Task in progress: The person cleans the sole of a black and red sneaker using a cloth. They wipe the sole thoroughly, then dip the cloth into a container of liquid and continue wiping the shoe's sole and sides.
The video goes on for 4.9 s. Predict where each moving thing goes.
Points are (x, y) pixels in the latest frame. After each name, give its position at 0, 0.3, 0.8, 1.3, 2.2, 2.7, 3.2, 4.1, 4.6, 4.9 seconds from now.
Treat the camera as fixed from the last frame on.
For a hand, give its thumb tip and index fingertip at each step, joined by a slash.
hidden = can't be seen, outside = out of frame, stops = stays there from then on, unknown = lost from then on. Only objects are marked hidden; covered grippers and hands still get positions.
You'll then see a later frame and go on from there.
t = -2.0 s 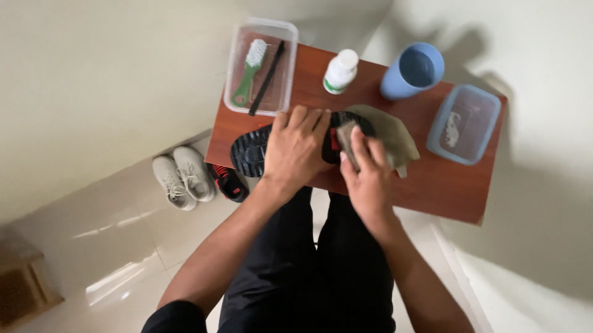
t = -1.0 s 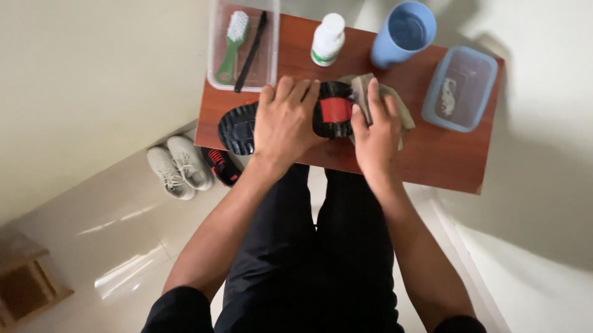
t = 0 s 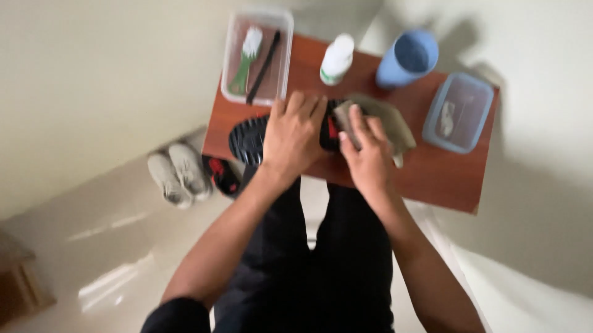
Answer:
wooden shoe brush: (349, 126) (352, 115) (350, 128) (370, 126) (371, 117) (356, 127) (351, 130) (378, 120) (374, 121) (375, 125)
right hand: (340, 136)/(350, 108) (342, 122)/(353, 94) (342, 137)/(354, 110) (359, 130)/(374, 106) (360, 122)/(376, 97) (347, 137)/(357, 109) (340, 141)/(351, 112) (366, 128)/(384, 101) (364, 127)/(380, 101) (364, 129)/(380, 104)

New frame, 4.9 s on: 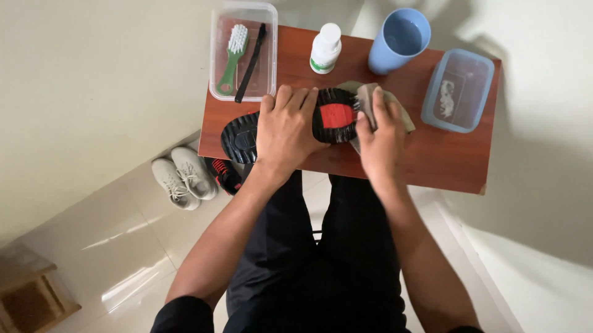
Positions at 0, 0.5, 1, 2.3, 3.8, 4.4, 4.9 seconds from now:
wooden shoe brush: (371, 107) (341, 116) (351, 126) (341, 114) (342, 125) (341, 119) (345, 116)
right hand: (360, 112)/(374, 85) (330, 126)/(338, 95) (341, 136)/(350, 108) (331, 126)/(338, 96) (334, 136)/(339, 106) (331, 128)/(337, 97) (336, 125)/(346, 93)

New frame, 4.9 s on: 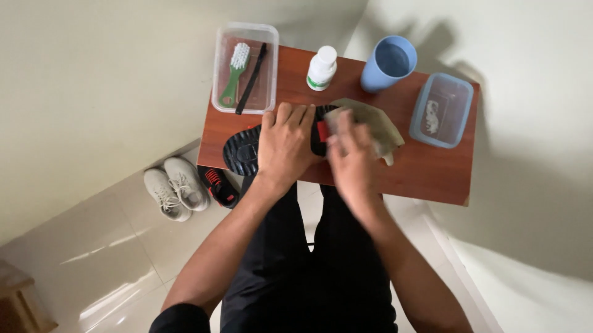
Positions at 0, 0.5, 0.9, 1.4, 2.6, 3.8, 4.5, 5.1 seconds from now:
wooden shoe brush: (341, 131) (366, 121) (341, 134) (337, 128) (333, 113) (343, 125) (342, 137) (337, 132)
left hand: (326, 153)/(312, 105) (324, 154)/(312, 103) (325, 147)/(312, 104) (315, 140)/(312, 103) (327, 151)/(313, 102) (322, 148)/(313, 100) (318, 146)/(310, 101) (338, 164)/(327, 122)
right hand: (332, 139)/(342, 110) (354, 126)/(368, 102) (332, 142)/(340, 115) (330, 135)/(340, 107) (326, 121)/(334, 92) (333, 135)/(344, 110) (332, 147)/(343, 123) (344, 138)/(343, 118)

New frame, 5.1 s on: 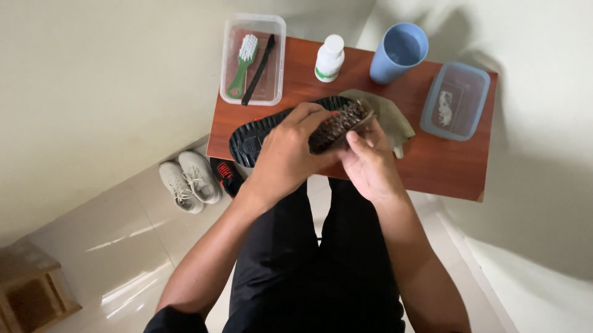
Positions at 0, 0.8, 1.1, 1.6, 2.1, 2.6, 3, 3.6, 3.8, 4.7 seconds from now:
wooden shoe brush: (343, 126) (314, 71) (309, 61) (304, 71) (302, 79) (301, 72) stops
beige cloth: (390, 120) (390, 120) (390, 120) (390, 120) (390, 120) (390, 120) (382, 121) (391, 119) (394, 120) (373, 134)
left hand: (343, 159)/(332, 115) (312, 106)/(290, 67) (294, 102)/(281, 72) (284, 99)/(276, 70) (281, 99)/(280, 79) (291, 100)/(287, 72) (357, 128)/(355, 99) (390, 157)/(391, 135) (397, 155)/(400, 130) (390, 136)/(352, 91)
right hand: (349, 132)/(349, 112) (311, 83)/(329, 49) (302, 67)/(319, 78) (292, 77)/(307, 78) (296, 89)/(308, 91) (308, 80)/(315, 75) (390, 116)/(397, 110) (398, 144)/(411, 122) (404, 138)/(414, 123) (392, 120)/(376, 92)

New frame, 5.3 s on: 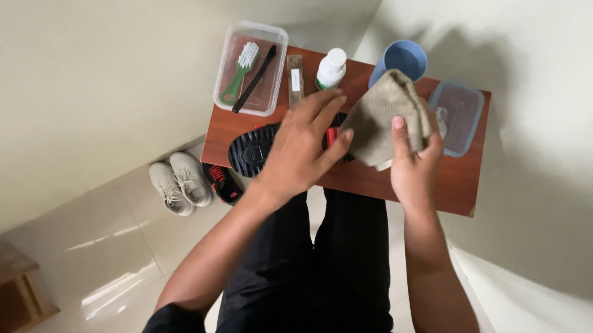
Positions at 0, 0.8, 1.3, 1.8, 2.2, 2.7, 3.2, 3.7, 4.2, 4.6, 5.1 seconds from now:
beige cloth: (387, 120) (350, 153) (386, 186) (350, 172) (365, 185) (347, 183) (353, 168) (357, 167) (369, 159) (377, 170) (368, 162)
left hand: (353, 133)/(346, 98) (303, 165)/(311, 117) (302, 160)/(307, 111) (300, 167)/(309, 122) (299, 166)/(309, 121) (300, 162)/(310, 123) (296, 145)/(310, 121) (298, 148)/(309, 121) (300, 161)/(309, 122) (301, 164)/(308, 124) (294, 148)/(306, 126)
right hand: (396, 119)/(409, 98) (329, 168)/(324, 152) (392, 178)/(401, 161) (338, 158)/(350, 154) (353, 181)/(372, 170) (339, 180)/(347, 165) (341, 166)/(350, 151) (345, 169)/(355, 153) (356, 153)/(364, 141) (367, 166)/(373, 152) (356, 162)/(357, 148)

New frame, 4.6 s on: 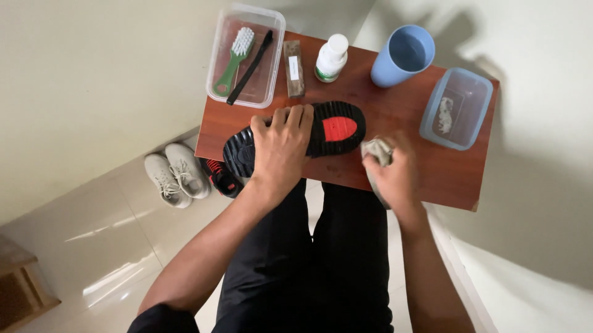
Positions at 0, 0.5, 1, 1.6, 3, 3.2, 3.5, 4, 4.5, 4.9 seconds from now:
black sneaker with red sole patch: (295, 137) (293, 136) (293, 136) (293, 136) (296, 117) (295, 125) (292, 132) (293, 130) (294, 123) (291, 127)
beige cloth: (377, 159) (368, 151) (356, 128) (361, 110) (377, 149) (365, 148) (349, 149) (360, 147) (378, 150) (368, 135)
left hand: (297, 154)/(304, 112) (290, 137)/(302, 115) (287, 135)/(307, 107) (290, 139)/(307, 107) (298, 132)/(286, 85) (297, 134)/(293, 90) (294, 129)/(298, 95) (291, 131)/(293, 95) (298, 137)/(287, 87) (296, 137)/(287, 89)
right hand: (366, 155)/(373, 140) (355, 151)/(356, 137) (343, 125)/(344, 111) (350, 94)/(362, 93) (367, 143)/(372, 128) (355, 139)/(354, 127) (342, 144)/(341, 132) (349, 142)/(355, 130) (367, 144)/(374, 128) (358, 132)/(363, 120)

